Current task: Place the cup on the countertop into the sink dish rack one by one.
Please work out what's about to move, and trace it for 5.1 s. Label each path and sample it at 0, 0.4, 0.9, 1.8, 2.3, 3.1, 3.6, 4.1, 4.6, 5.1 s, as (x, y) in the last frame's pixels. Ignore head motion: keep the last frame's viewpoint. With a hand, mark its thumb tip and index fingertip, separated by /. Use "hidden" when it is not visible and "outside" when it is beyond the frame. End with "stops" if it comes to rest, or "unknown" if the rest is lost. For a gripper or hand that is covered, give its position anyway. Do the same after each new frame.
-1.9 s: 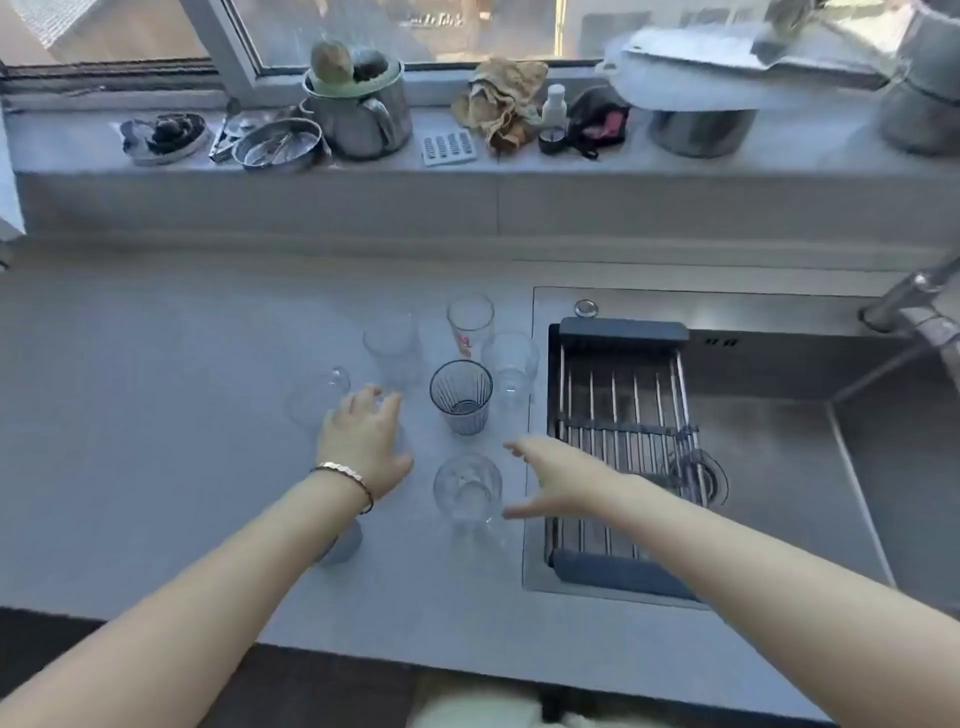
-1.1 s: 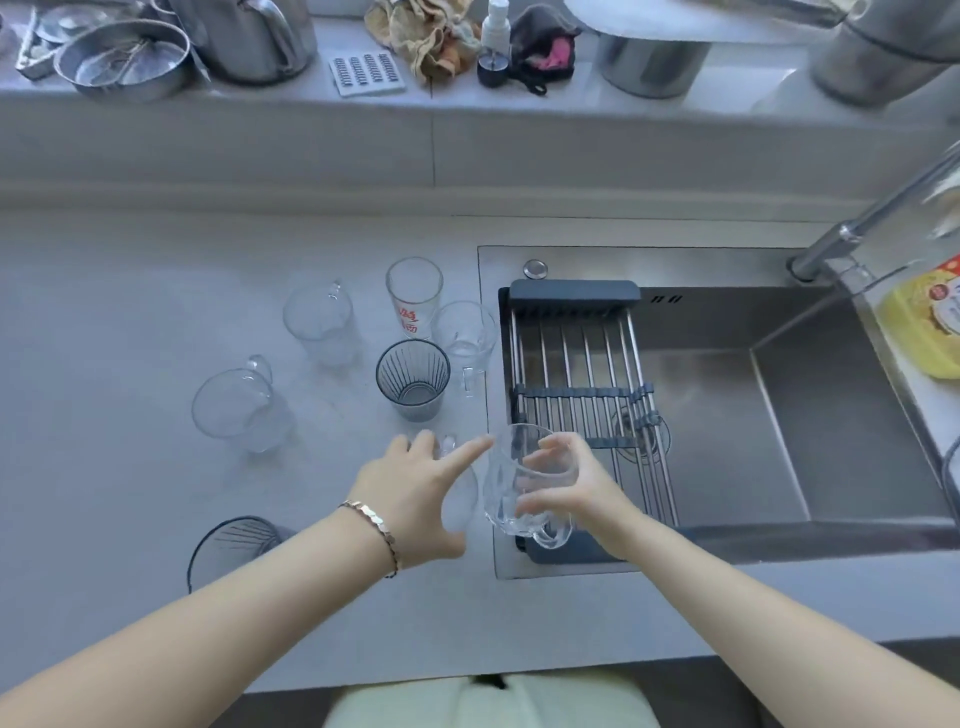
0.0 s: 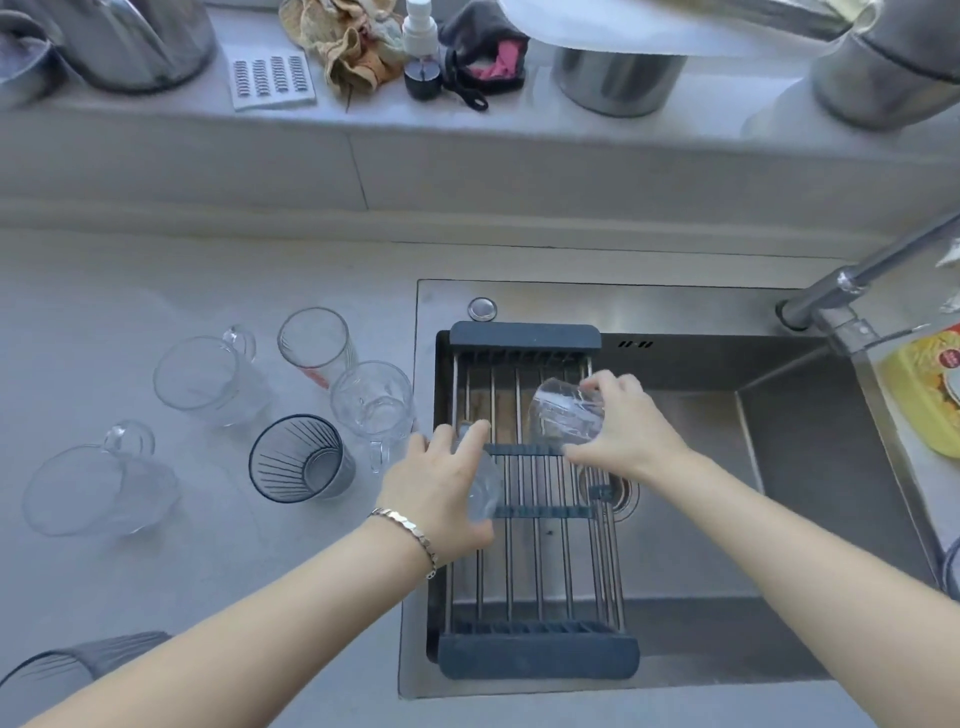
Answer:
clear faceted glass mug: (567, 414) (541, 378) (562, 376) stops
frosted glass mug: (478, 483) (467, 457) (537, 445) (485, 369) (480, 376) stops
dark ribbed tumbler: (302, 459) (302, 459) (302, 459) (302, 459) (302, 459) (311, 454) (426, 469) (430, 469) (435, 476) (501, 440)
clear faceted glass mug: (374, 402) (374, 402) (374, 402) (374, 402) (374, 402) (383, 420) (590, 494) (556, 447) (560, 438) (560, 438)
left hand: (490, 507)/(487, 412) (483, 480)/(468, 410) (526, 408)/(501, 406) (451, 473)/(460, 437) (451, 476)/(458, 438) (333, 485)/(284, 409) (449, 505)/(407, 417) (455, 502)/(412, 415) (465, 482)/(402, 430) (427, 478)/(426, 466)
right hand: (565, 450)/(578, 387) (537, 395)/(548, 350) (514, 499)/(529, 402) (466, 377)/(510, 345) (470, 405)/(495, 347) (367, 465)/(398, 389) (565, 513)/(588, 428) (543, 459)/(566, 422) (513, 493)/(513, 418) (498, 454)/(507, 402)

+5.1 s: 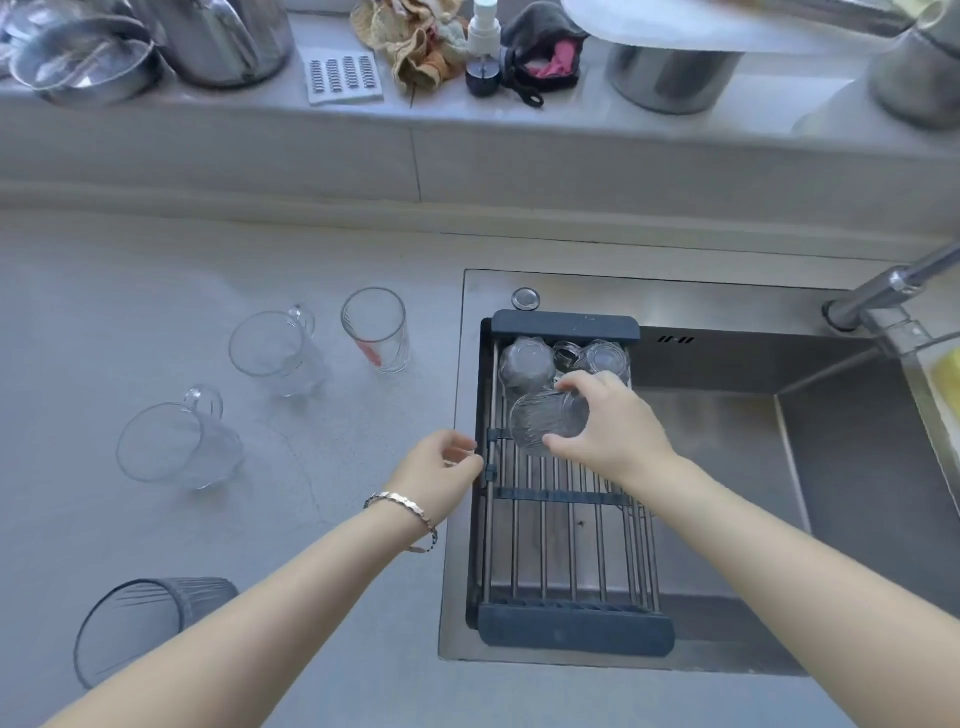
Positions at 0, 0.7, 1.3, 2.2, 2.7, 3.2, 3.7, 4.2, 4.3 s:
dark ribbed tumbler: (546, 420) (529, 410) (545, 416) stops
small glass with red print: (377, 327) (377, 327) (378, 328) (621, 512) (605, 479) (624, 484) stops
frosted glass mug: (178, 444) (178, 444) (187, 429) (500, 505) (484, 508) (542, 517) (537, 486) (531, 477) (532, 477)
left hand: (474, 452)/(472, 442) (391, 467)/(400, 460) (215, 451)/(171, 408) (520, 536)/(505, 451) (503, 538)/(488, 439) (534, 484)/(525, 494) (408, 510)/(411, 509) (360, 515)/(360, 496) (305, 519)/(291, 476)
right hand: (543, 433)/(553, 385) (510, 420)/(528, 366) (349, 348)/(396, 302) (620, 540)/(634, 497) (597, 491)/(613, 447) (542, 574)/(565, 484) (520, 514)/(550, 464) (502, 480)/(528, 432) (459, 460)/(471, 416)

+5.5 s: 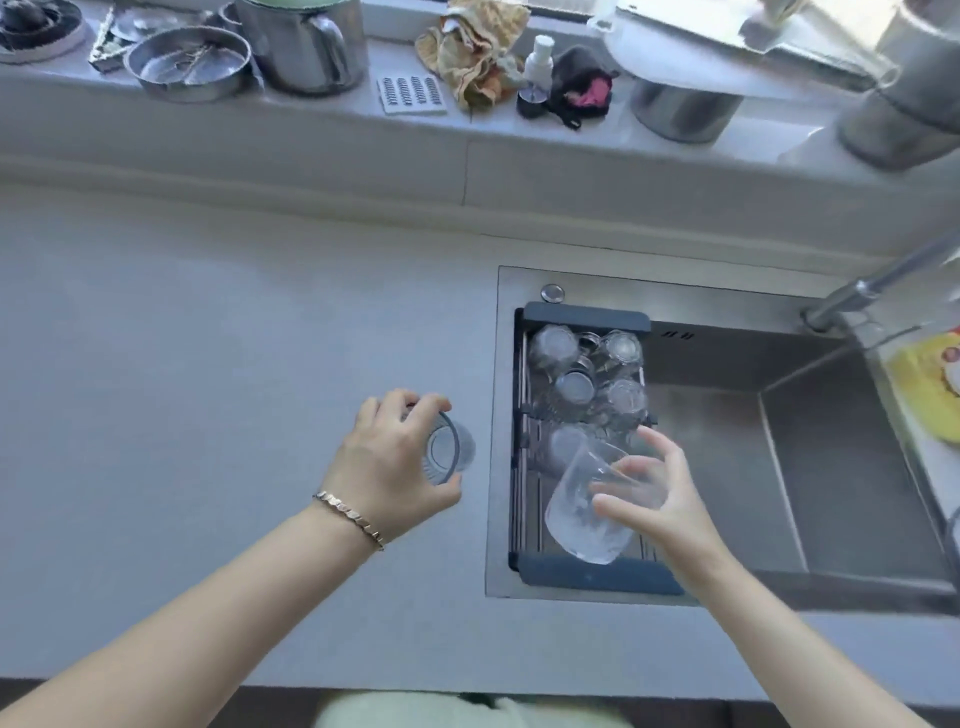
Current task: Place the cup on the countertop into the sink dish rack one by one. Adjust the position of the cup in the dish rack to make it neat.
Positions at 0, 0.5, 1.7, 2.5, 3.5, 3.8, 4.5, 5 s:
clear faceted glass mug: (619, 353) (619, 353) (619, 353) (619, 353) (612, 349) (611, 352) (659, 348) (631, 347)
frosted glass mug: (554, 348) (554, 348) (554, 348) (554, 348) (564, 351) stops
frosted glass mug: (602, 501) (694, 540) (615, 525) stops
tall dark ribbed tumbler: (441, 447) (550, 490) (610, 494) (560, 518) stops
left hand: (462, 476)/(445, 409) (576, 520)/(563, 452) (580, 475)/(572, 447) (494, 493)/(533, 472) (548, 364)/(578, 328) (552, 363)/(577, 342) (566, 364)/(561, 329) (557, 365)/(567, 331)
right hand: (582, 509)/(624, 427) (691, 558)/(666, 522) (625, 523)/(632, 464) (570, 541)/(560, 482) (613, 368)/(604, 327) (602, 374)/(615, 340) (652, 345)/(689, 341) (628, 329)/(637, 319)

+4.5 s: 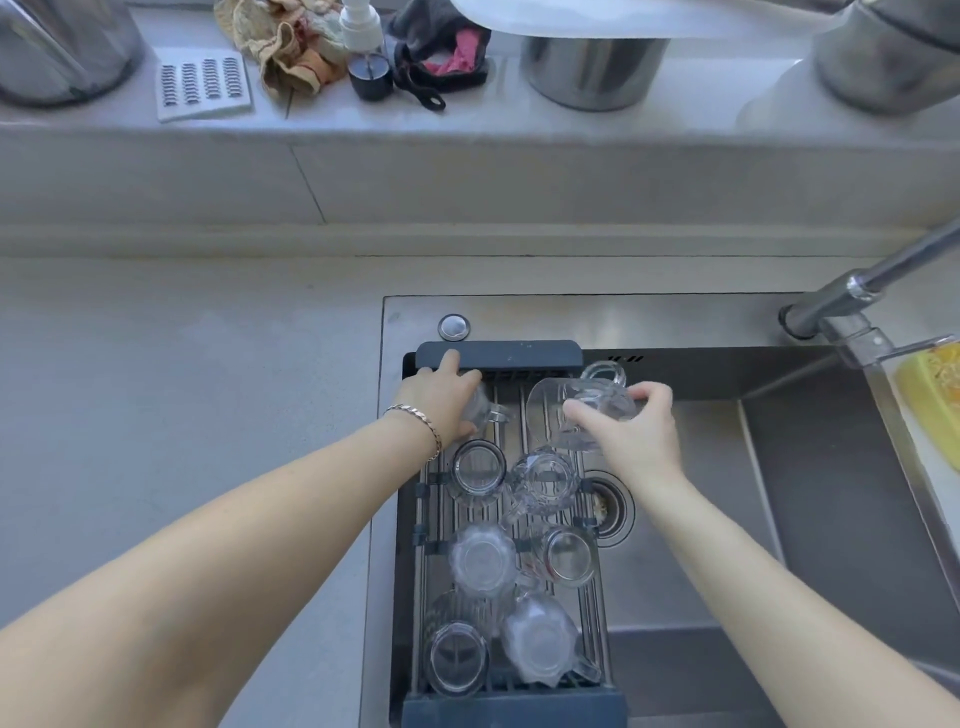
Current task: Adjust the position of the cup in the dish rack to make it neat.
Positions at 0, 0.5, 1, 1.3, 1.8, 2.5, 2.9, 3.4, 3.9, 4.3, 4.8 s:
clear faceted glass mug: (578, 410) (542, 410) (515, 398) (514, 397) (522, 398) stops
clear faceted glass mug: (543, 480) (543, 480) (543, 480) (543, 480) (543, 480) (543, 480) (540, 482) (526, 470) (525, 476) (518, 468) (527, 466)
left hand: (472, 425)/(467, 374) (461, 426)/(476, 375) (454, 428)/(476, 379) (456, 429)/(476, 380) (459, 426)/(480, 375) (459, 427)/(476, 370) (493, 462)/(486, 408) (464, 492)/(463, 429) (466, 488)/(461, 424) stops
right hand: (568, 405)/(621, 391) (535, 386)/(555, 362) (519, 380)/(540, 394) (525, 420)/(547, 409) (512, 424)/(543, 376) (506, 422)/(550, 391) (560, 483)/(565, 429) (506, 479)/(555, 448) (543, 498)/(505, 430) (546, 487)/(511, 431) (514, 494)/(551, 434)

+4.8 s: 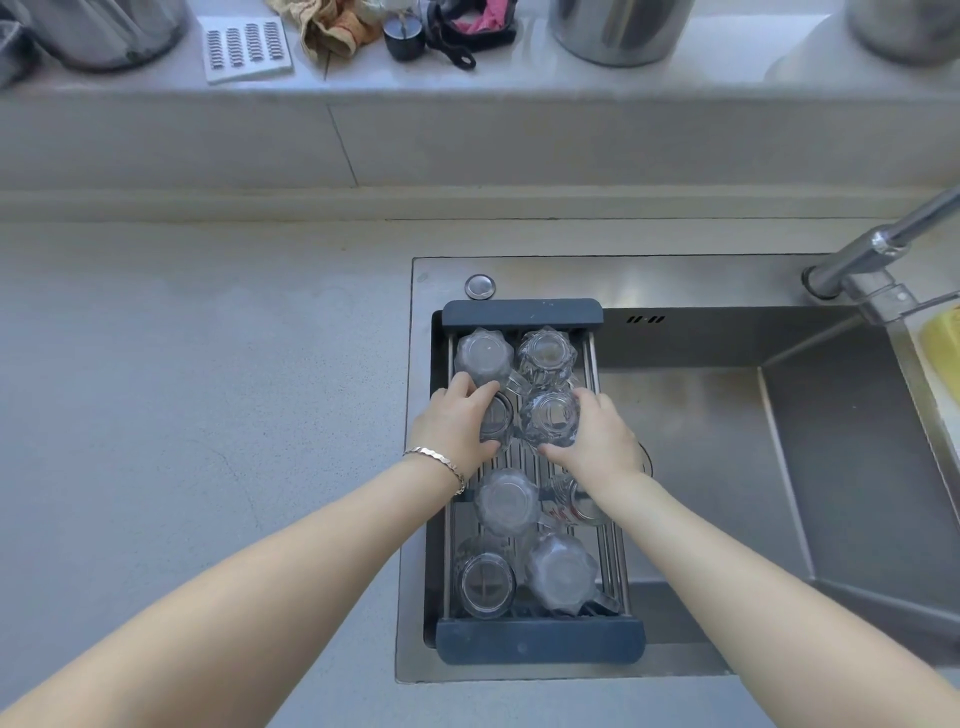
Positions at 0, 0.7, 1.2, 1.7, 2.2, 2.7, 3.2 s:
small glass with red print: (578, 500) (585, 494) (571, 474) (568, 480) stops
frosted glass mug: (561, 572) (561, 572) (561, 572) (561, 572) (561, 572) (553, 565) (546, 558)
left hand: (497, 437)/(494, 372) (497, 516)/(509, 472) (491, 510)/(502, 459) (486, 509)/(510, 460) (482, 511)/(501, 460) (497, 621)/(488, 540) (491, 599)/(485, 532)
right hand: (538, 441)/(574, 388) (569, 513)/(570, 454) (548, 491)/(575, 440) (553, 508)/(572, 446) (559, 512)/(576, 439) (527, 601)/(557, 528) (539, 603)/(548, 514)

